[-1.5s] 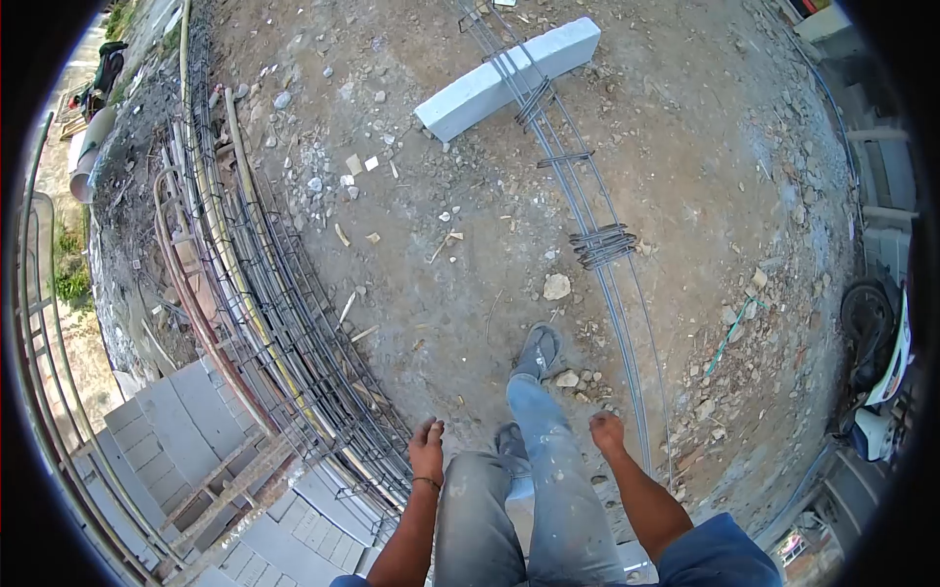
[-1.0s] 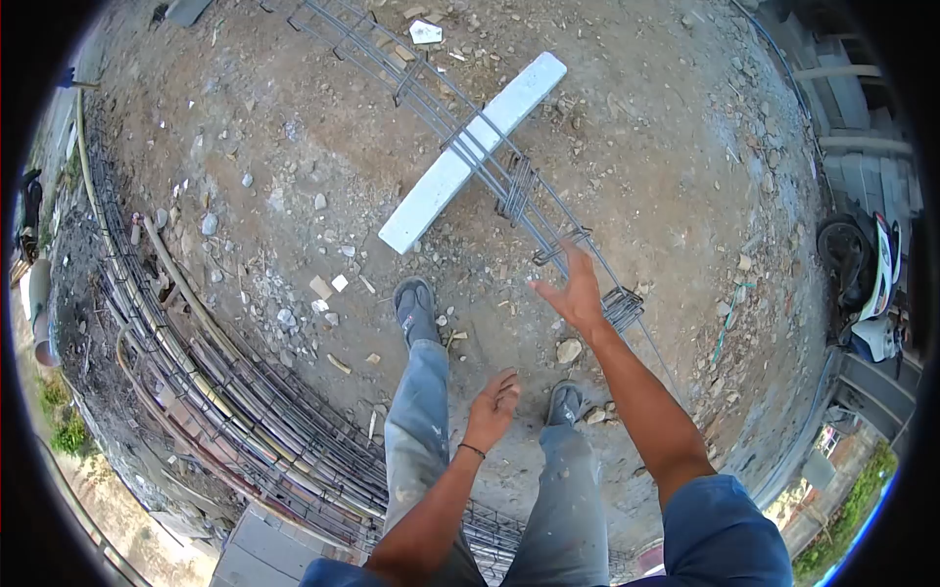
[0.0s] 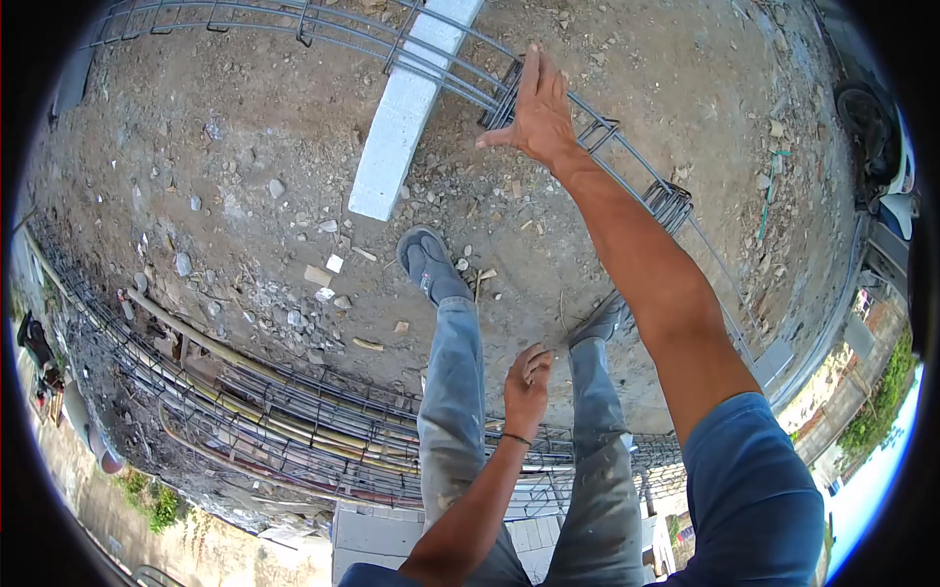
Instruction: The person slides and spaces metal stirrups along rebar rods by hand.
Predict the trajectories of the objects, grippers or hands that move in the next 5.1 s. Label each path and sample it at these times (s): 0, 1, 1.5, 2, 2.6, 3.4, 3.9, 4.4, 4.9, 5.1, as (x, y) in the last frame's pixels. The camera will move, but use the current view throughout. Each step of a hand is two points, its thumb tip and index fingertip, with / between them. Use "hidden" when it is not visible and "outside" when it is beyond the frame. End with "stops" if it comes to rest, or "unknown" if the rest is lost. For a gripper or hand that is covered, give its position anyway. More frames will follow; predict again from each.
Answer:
large bunch of metal stirrups: (665, 207) (665, 207) (666, 209) (678, 233) stops
small bunch of metal stirrups: (507, 97) (563, 143) (639, 210) hidden hidden hidden hidden hidden hidden hidden
single metal stirrup: hidden (514, 95) (514, 95) (514, 95) (536, 106) (598, 172) (591, 170) (596, 178) (609, 173) (600, 168)
left hand: (544, 361)/(541, 347) (550, 358)/(546, 345) (553, 355)/(549, 343) (553, 350)/(550, 337) (555, 348)/(552, 338) (555, 297)/(549, 290) (542, 134)/(546, 144) (543, 150)/(545, 160) stops
right hand: (479, 140)/(536, 49) (535, 165)/(587, 92) (624, 236)/(667, 175) (518, 164)/(579, 80) (519, 152)/(580, 83) (581, 188)/(622, 122) (596, 114)/(592, 110) (590, 126)/(589, 117) (613, 193)/(637, 157) (613, 170)/(625, 136)

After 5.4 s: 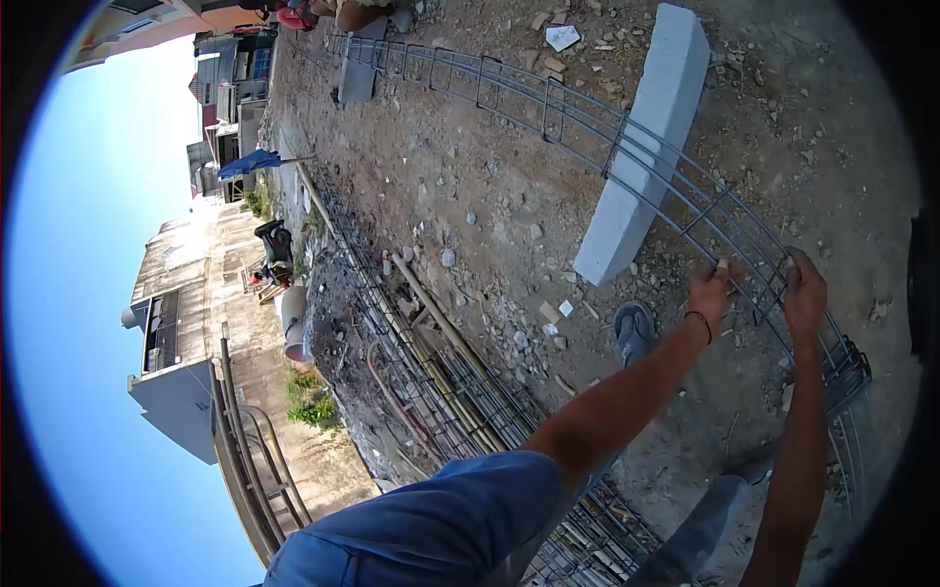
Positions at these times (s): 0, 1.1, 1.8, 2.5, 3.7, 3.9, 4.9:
large bunch of metal stirrups: (843, 376) (843, 376) (843, 376) (846, 393) (857, 425) (859, 436) (858, 435)
single metal stirrup: (771, 291) (781, 281) (815, 352) stops
left hand: (725, 256)/(733, 261) (699, 338)/(699, 330) (689, 429)/(693, 430) (701, 441)/(703, 441) (708, 449)/(708, 447) (707, 450)/(708, 449) (713, 456)/(714, 454)
right hand: (796, 260)/(794, 245) (767, 293)/(812, 250) (771, 341)/(824, 321) (823, 387)/(838, 394) (847, 419)/(883, 414) (852, 428)/(882, 424) (854, 428)/(882, 417)

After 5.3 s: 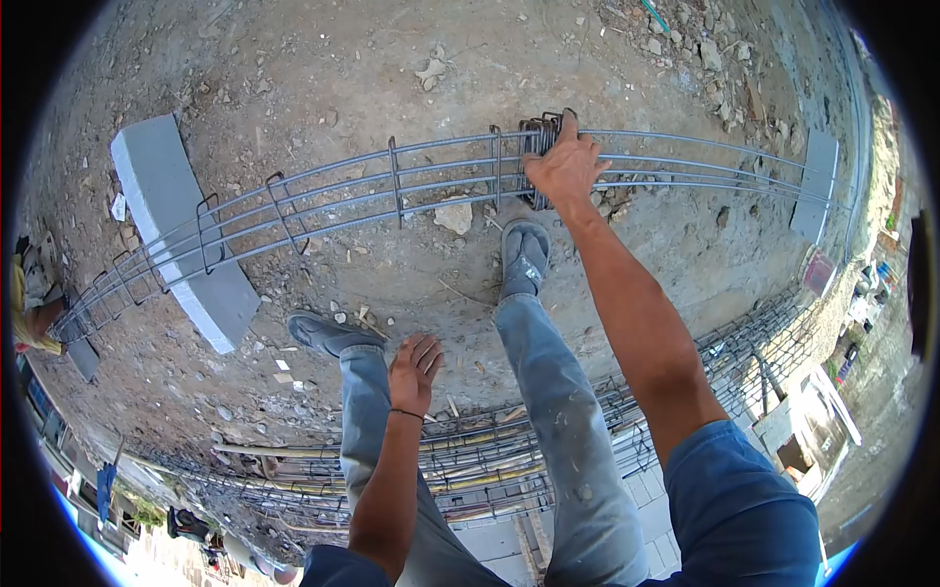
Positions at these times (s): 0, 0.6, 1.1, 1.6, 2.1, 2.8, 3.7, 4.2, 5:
large bunch of metal stirrups: (545, 156) (638, 158) (665, 151) (718, 162) (726, 169) (765, 176) (797, 180) (800, 180) (815, 182)
left hand: (406, 343)/(421, 335) (441, 363)/(446, 359) (471, 364)/(470, 361) (468, 347)/(465, 337) (512, 407)/(507, 393) (647, 438)/(637, 430) (717, 396)/(696, 399) (721, 393)/(700, 398) (733, 386)/(716, 391)
right hand: (530, 159)/(570, 114) (633, 159)/(637, 126) (646, 158)/(660, 124) (708, 163)/(713, 137) (721, 165)/(724, 143) (747, 165)/(750, 146) (779, 175)/(780, 157) (781, 177)/(783, 158) (799, 183)/(801, 167)

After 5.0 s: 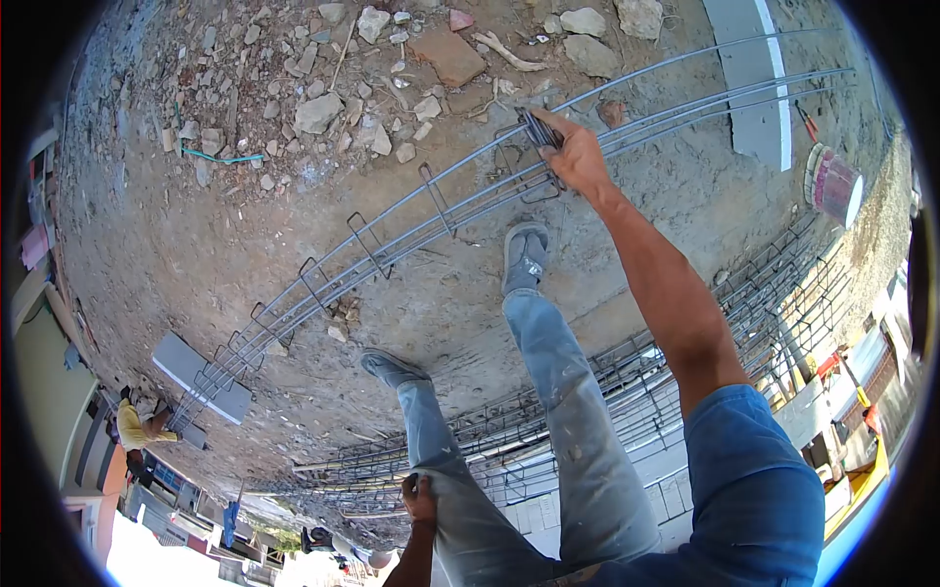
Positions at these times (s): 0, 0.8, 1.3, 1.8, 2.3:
large bunch of metal stirrups: (543, 144) (610, 115) (611, 108) (683, 77) (693, 74)
left hand: (425, 477)/(416, 474) (439, 460)/(417, 436) (431, 410)/(407, 379) (433, 386)/(414, 358) (520, 379)/(497, 356)
right hand: (546, 151)/(537, 113) (620, 118)/(606, 78) (621, 112)/(608, 73) (694, 84)/(683, 48) (704, 81)/(690, 48)

